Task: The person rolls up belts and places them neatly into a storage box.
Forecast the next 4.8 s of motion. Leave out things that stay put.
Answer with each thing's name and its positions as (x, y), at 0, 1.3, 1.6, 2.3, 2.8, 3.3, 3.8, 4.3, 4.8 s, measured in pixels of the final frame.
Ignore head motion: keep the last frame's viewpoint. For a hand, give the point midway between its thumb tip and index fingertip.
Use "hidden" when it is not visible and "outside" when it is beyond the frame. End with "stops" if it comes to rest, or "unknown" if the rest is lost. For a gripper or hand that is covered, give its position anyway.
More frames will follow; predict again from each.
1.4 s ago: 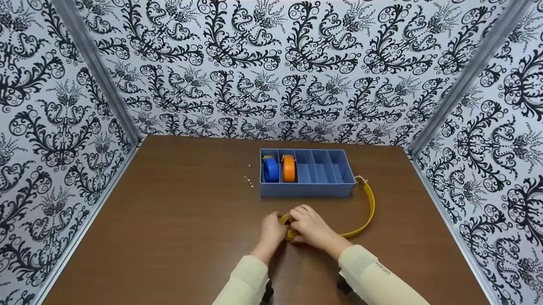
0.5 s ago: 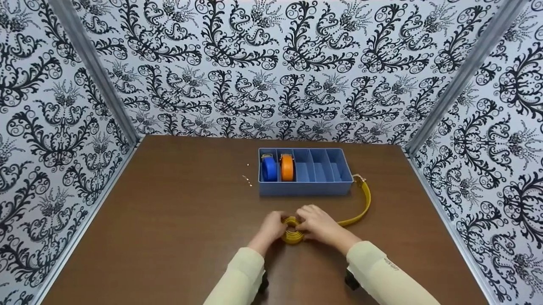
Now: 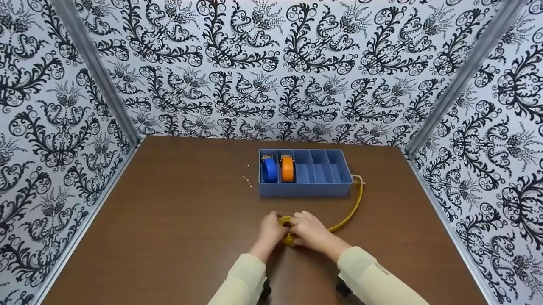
right hand: (292, 243) (297, 242) (292, 242) (299, 234) (301, 235) (299, 245) (300, 242) (300, 238) (298, 242)

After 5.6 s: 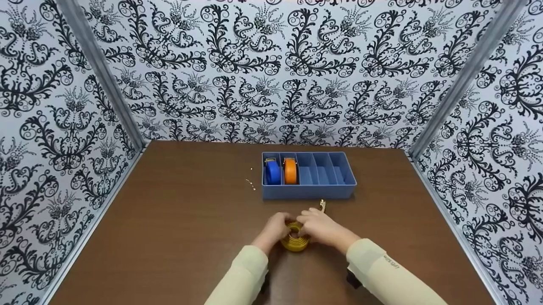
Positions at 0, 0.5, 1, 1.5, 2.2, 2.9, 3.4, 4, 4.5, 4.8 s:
yellow belt: (294, 237) (293, 233) (294, 232) (295, 234) (294, 232) (288, 231) (291, 232) (287, 214) stops
right hand: (306, 241) (303, 242) (301, 244) (305, 240) (302, 243) (293, 243) (296, 244) (296, 211) (296, 201) (295, 201)

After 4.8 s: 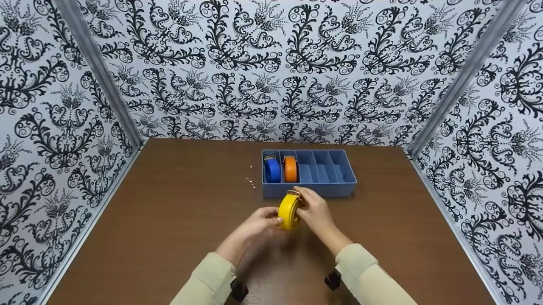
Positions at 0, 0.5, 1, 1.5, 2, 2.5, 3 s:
yellow belt: (289, 211) (291, 209) (294, 207) (296, 198) (302, 190) (315, 168) (310, 162)
left hand: (288, 219) (288, 217) (293, 216) (297, 209) (305, 200) (274, 177) (270, 180)
right hand: (296, 199) (299, 201) (301, 198) (301, 210) (308, 201) (316, 177) (311, 171)

